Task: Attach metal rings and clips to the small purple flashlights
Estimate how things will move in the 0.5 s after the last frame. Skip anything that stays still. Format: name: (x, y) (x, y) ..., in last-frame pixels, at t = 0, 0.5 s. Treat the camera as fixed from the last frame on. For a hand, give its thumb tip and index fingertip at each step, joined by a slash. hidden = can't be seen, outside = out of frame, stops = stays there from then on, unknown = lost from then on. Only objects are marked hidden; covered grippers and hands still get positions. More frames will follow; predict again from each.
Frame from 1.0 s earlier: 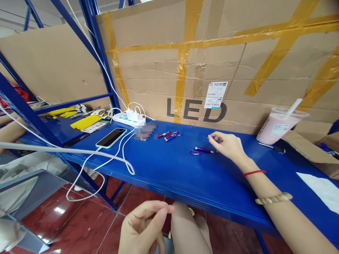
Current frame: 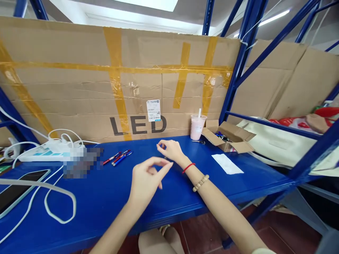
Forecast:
left hand: (169, 163)/(165, 165) (150, 147)/(150, 148)

